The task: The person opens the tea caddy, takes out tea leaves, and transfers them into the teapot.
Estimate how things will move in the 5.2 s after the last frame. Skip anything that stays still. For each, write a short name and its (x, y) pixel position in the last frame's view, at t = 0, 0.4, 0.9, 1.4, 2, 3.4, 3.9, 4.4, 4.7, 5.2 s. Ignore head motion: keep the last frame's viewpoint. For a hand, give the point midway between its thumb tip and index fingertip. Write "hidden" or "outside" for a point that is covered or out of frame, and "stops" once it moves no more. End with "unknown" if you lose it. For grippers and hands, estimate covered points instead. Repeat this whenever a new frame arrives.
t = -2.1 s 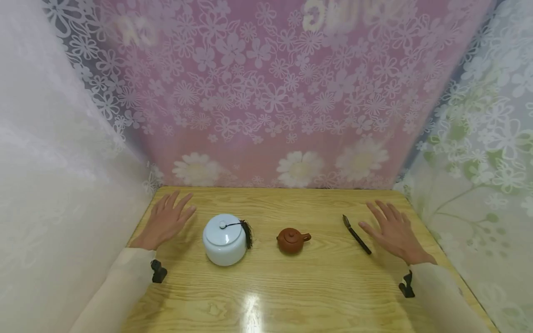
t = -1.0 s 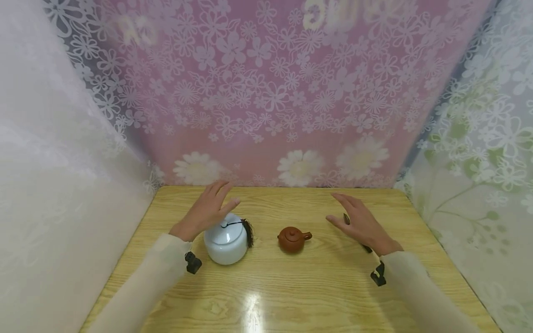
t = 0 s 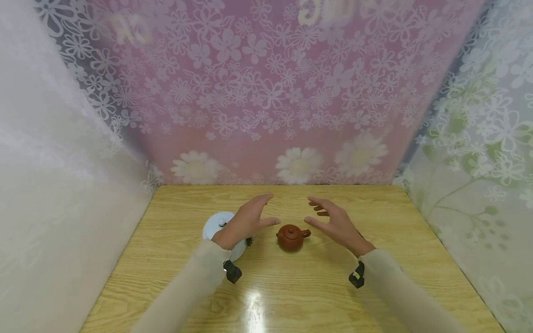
small brown clay teapot lid: (290, 231) (290, 231) (290, 231) (290, 231) (290, 230) (307, 240) (312, 254) stops
left hand: (282, 206) (290, 216) (292, 226) (290, 232) (289, 234) (290, 234) (290, 234) (290, 234) (290, 234) (293, 217)
right hand: (311, 208) (309, 212) (305, 219) (298, 227) (295, 229) (311, 237) (317, 251) (318, 257) (318, 256) (317, 231)

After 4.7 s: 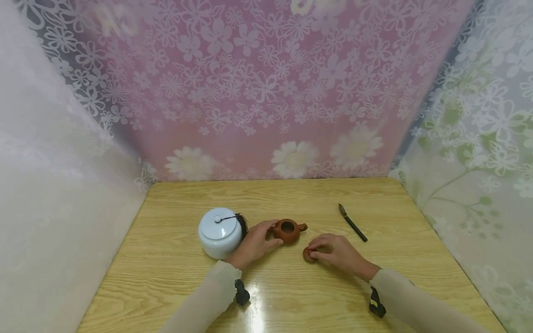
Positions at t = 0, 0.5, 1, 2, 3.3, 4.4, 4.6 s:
left hand: (287, 229) (289, 212) (271, 196) (227, 209) (219, 224) stops
right hand: (314, 250) (313, 226) (296, 207) (256, 202) (219, 220) stops

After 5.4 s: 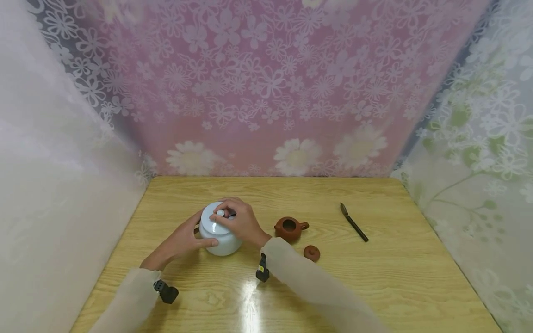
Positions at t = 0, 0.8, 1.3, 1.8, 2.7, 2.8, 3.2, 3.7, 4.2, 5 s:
pale blue tea caddy lid with tassel: (219, 217) (220, 216) (230, 224) (242, 244) (252, 268) (252, 270) stops
right hand: (220, 215) (223, 214) (233, 223) (246, 243) (255, 267) (255, 269) (255, 270) (271, 250) (315, 226) (362, 226)

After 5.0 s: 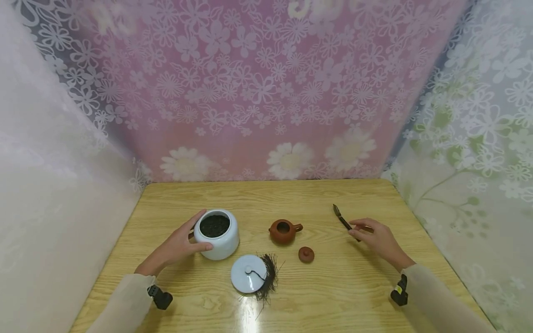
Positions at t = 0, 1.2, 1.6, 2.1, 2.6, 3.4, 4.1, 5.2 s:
dark wooden tea scoop: (346, 224) (346, 220) (346, 217) (342, 214) (326, 201) (275, 195) (238, 205) (230, 214)
right hand: (354, 226) (367, 225) (366, 216) (360, 211) (345, 198) (295, 189) (254, 197) (237, 212)

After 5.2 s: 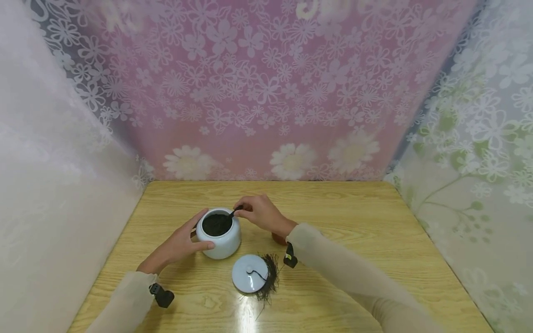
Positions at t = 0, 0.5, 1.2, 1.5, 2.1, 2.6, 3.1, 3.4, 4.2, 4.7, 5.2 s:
dark wooden tea scoop: (233, 213) (233, 213) (244, 206) (259, 203) (288, 203) (302, 212) (305, 220) (304, 218) (303, 215) (291, 211) (265, 204)
right hand: (240, 212) (249, 207) (265, 200) (279, 198) (309, 200) (322, 208) (323, 215) (321, 213) (318, 210) (311, 206) (286, 199)

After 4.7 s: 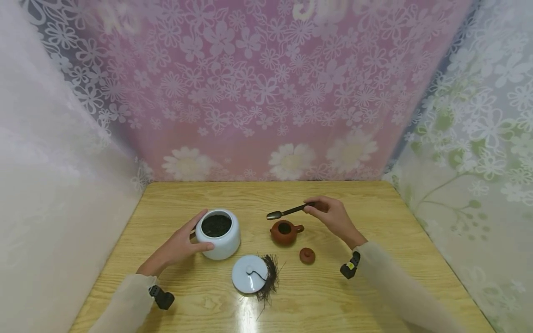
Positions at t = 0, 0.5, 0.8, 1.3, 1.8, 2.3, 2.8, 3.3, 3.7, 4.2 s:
dark wooden tea scoop: (290, 211) (264, 205) (252, 203) (238, 206) (232, 210) (230, 212) (231, 213) (232, 214) (235, 212) (247, 205)
right hand: (309, 206) (285, 199) (273, 196) (256, 199) (243, 204) (235, 211) (236, 214) (242, 211) (251, 207) (265, 200)

